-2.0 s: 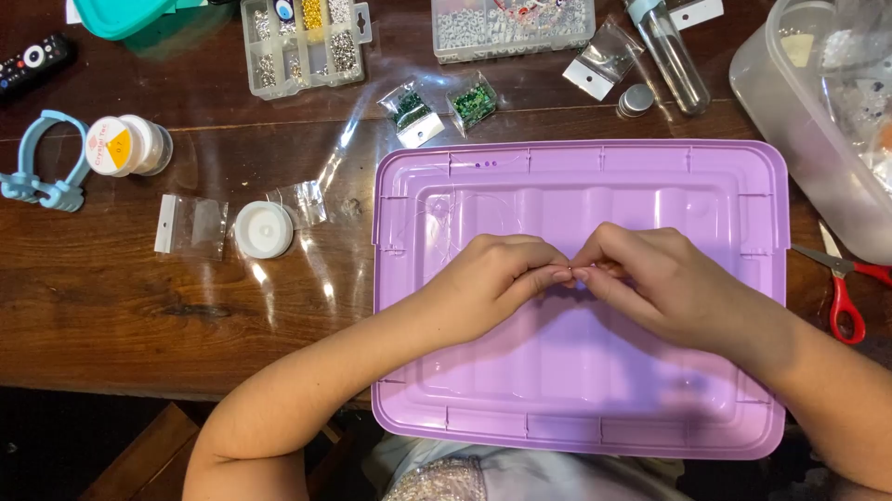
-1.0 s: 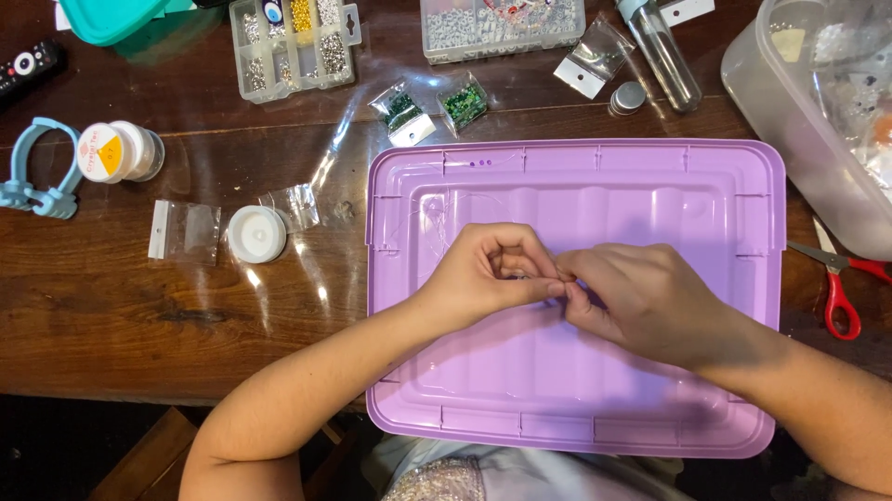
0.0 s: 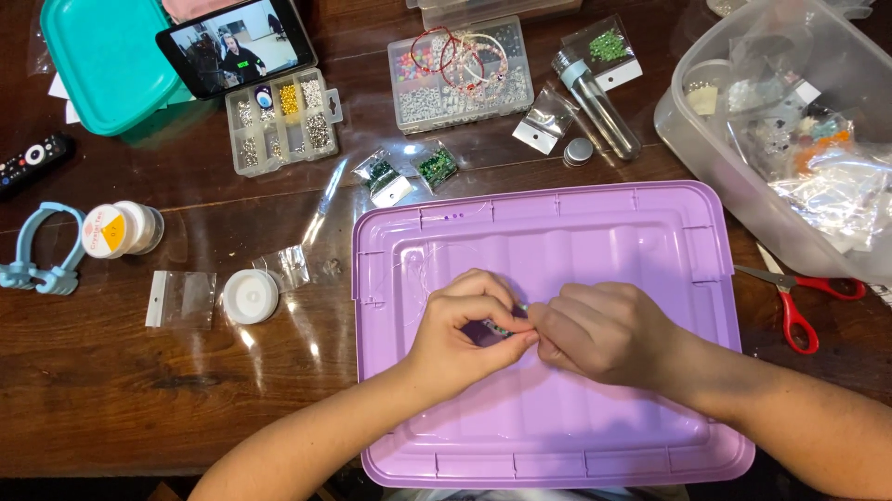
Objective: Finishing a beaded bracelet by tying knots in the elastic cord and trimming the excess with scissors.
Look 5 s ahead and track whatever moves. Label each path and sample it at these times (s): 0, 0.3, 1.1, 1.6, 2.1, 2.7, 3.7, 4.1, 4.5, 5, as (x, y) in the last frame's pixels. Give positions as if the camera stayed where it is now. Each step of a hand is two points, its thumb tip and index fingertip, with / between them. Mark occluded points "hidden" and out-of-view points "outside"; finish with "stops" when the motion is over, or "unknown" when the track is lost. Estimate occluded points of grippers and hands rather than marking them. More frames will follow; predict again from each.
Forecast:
green beaded bracelet on clear elastic cord: (498, 327) (499, 328) (503, 331) (511, 338) (519, 345) (518, 372) (493, 318) (472, 337) (525, 261) (557, 260)
purple plastic box lid: (549, 333) (549, 333) (549, 333) (549, 333) (549, 333) (549, 333) (549, 333) (549, 333) (560, 350) (544, 344)
left hand: (538, 336)/(526, 331) (540, 334)/(528, 327) (545, 338)/(531, 329) (536, 337)/(528, 340) (536, 339)/(533, 333) (507, 333)/(492, 333) (485, 327)/(516, 332) (697, 417)/(721, 323) (863, 202)/(864, 95) (750, 177)/(751, 183)
right hand: (540, 324)/(540, 319) (543, 325)/(537, 315) (546, 325)/(531, 312) (540, 352)/(541, 321) (540, 335)/(536, 325) (534, 334)/(554, 336) (525, 312)/(532, 319) (565, 329)/(520, 309) (557, 288)/(608, 284) (572, 261)/(603, 263)

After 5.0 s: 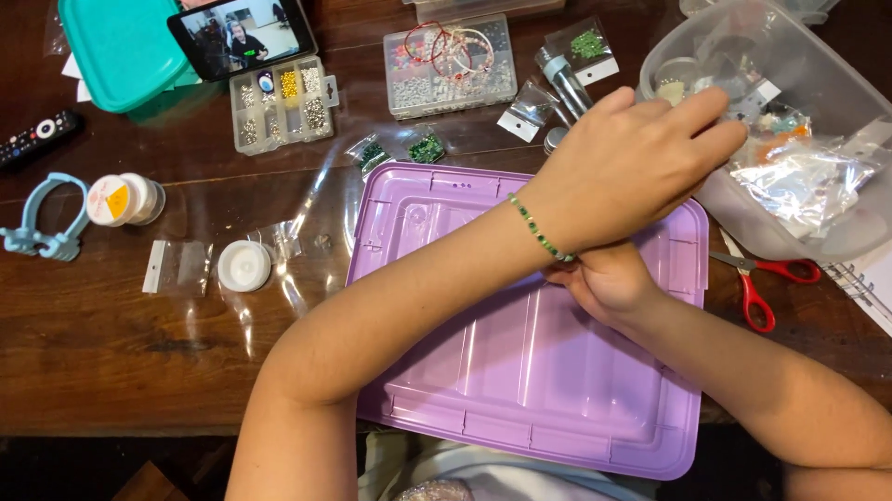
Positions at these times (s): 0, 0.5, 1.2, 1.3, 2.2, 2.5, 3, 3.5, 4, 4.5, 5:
green beaded bracelet on clear elastic cord: (538, 234) (552, 201) (507, 200) (500, 214) (505, 274) (475, 273) (478, 263) (497, 263) (512, 283) (487, 274) (505, 285)
left hand: (703, 143)/(704, 148) (667, 136)/(659, 130) (626, 130)/(623, 146) (609, 153)/(617, 162) (500, 279)/(492, 280) (509, 287)/(504, 242) (501, 283)/(497, 259) (512, 285)/(515, 255) (523, 270)/(523, 264) (506, 252)/(507, 246) (498, 265)/(502, 269)
right hand: (552, 235)/(580, 237) (550, 228)/(564, 241) (543, 227)/(548, 229) (538, 229)/(538, 234) (517, 265)/(528, 276) (511, 280)/(512, 286) (536, 257)/(532, 258) (542, 265)/(527, 255) (531, 252)/(516, 221) (516, 262)/(524, 270) (517, 271)/(500, 262)

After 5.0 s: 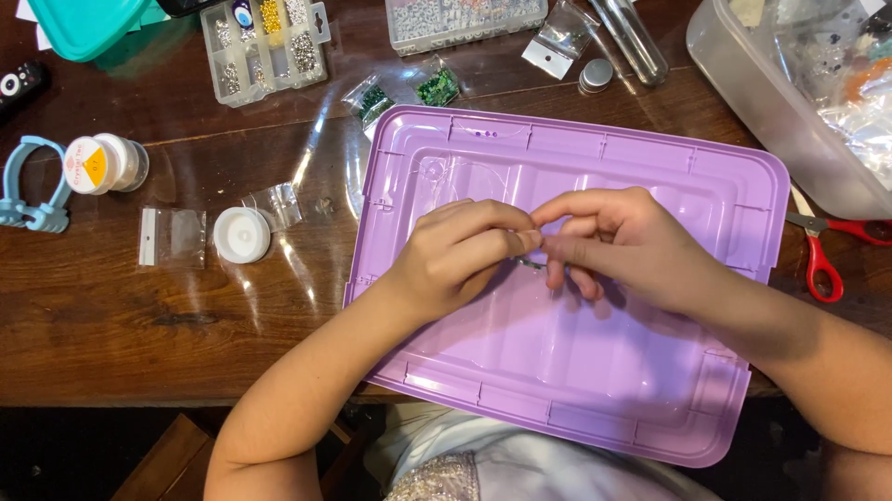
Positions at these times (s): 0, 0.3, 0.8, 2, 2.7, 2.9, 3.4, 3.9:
green beaded bracelet on clear elastic cord: (530, 263) (531, 245) (524, 237) (508, 242) (513, 263) (499, 264) (512, 260) hidden
left hand: (524, 243)/(527, 246) (515, 226)/(518, 225) (500, 209)/(499, 219) (495, 217)/(487, 224) (511, 242)/(503, 245) (540, 266)/(531, 277) (547, 268)/(537, 277) (539, 259)/(537, 253)
right hand: (543, 243)/(523, 232) (558, 219)/(548, 220) (567, 211)/(562, 213) (575, 221)/(570, 204) (574, 222)/(569, 206) (559, 245)/(543, 208) (558, 249)/(551, 244) (563, 226)/(557, 232)

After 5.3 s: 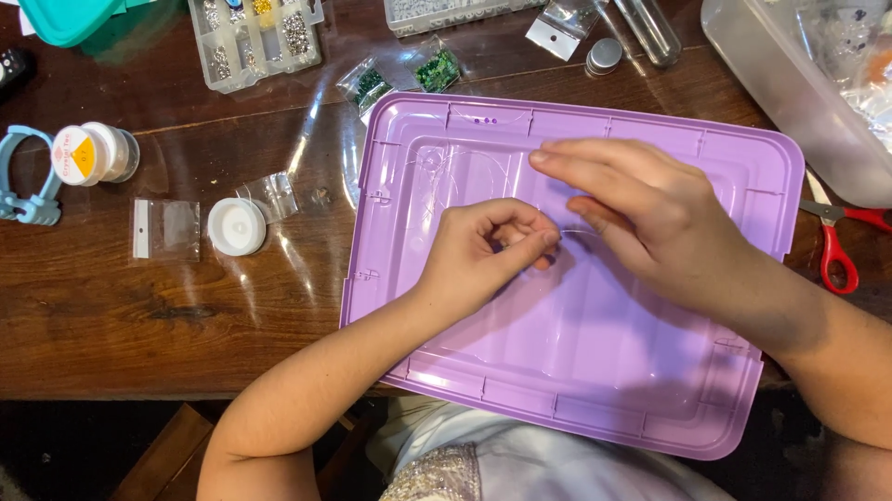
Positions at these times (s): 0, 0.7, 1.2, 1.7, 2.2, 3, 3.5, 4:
left hand: (554, 235)/(553, 238) (557, 244)/(552, 245) (544, 226)/(541, 228) (539, 227)/(543, 220) (537, 231)/(542, 211) (541, 228)/(547, 222) (558, 247)/(563, 242) (552, 245)/(558, 236)
right hand: (572, 199)/(540, 161) (556, 207)/(546, 210) (571, 174)/(592, 170) (564, 232)/(572, 237) (562, 210)/(562, 214) (545, 238)/(547, 228) (569, 218)/(568, 203) (556, 199)/(552, 199)

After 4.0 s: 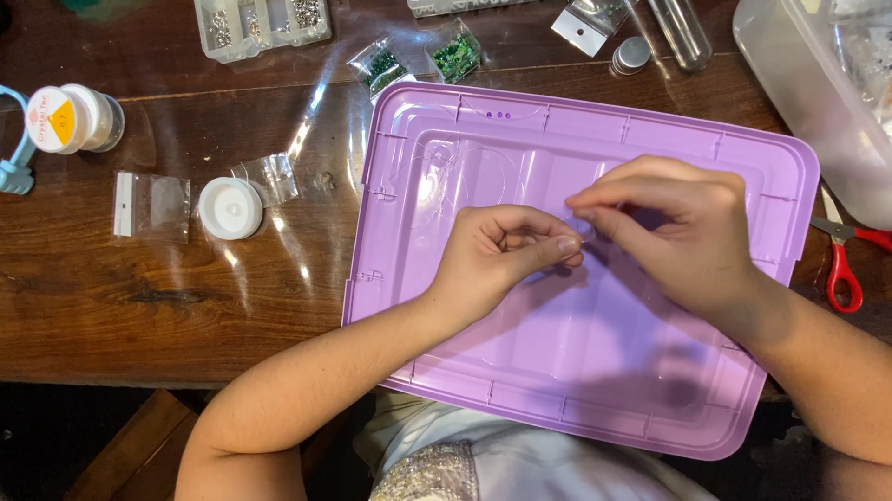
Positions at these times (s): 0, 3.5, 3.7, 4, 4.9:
green beaded bracelet on clear elastic cord: hidden (573, 280) (580, 274) (567, 262) (531, 232)
left hand: (570, 250)/(576, 241) (599, 315)/(596, 319) (601, 300)/(601, 302) (593, 282)/(598, 283) (574, 236)/(567, 238)

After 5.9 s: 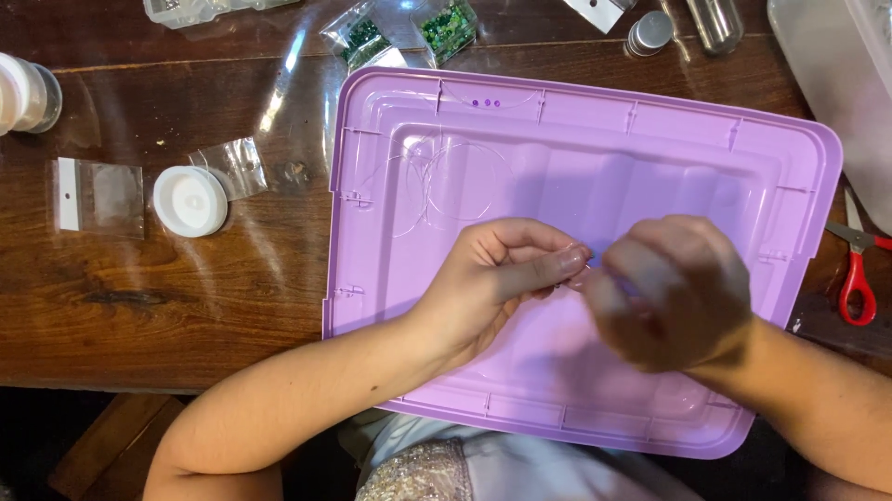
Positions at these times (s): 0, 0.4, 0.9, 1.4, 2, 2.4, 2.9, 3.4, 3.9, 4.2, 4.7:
green beaded bracelet on clear elastic cord: (537, 258) (544, 256) (553, 253) (573, 266) (593, 270) (582, 245) (569, 223) (574, 241) (570, 232) (565, 249) (567, 293)
left hand: (573, 265)/(576, 255) (568, 267)/(575, 254) (594, 289)/(542, 247) (583, 291)/(586, 283) (522, 248)/(514, 248) (493, 235)/(492, 239) (543, 228)/(530, 230) (534, 226)/(509, 246) (524, 226)/(530, 259) (502, 202)/(519, 204) (566, 258)/(568, 252)
right hand: (600, 269)/(601, 274) (582, 258)/(574, 264) (629, 255)/(624, 256) (608, 272)/(606, 278) (725, 252)/(710, 253) (658, 235)/(655, 238) (612, 223)/(603, 212) (624, 279)/(607, 293) (626, 232)/(613, 225) (613, 238)/(607, 235) (622, 243)/(597, 180)

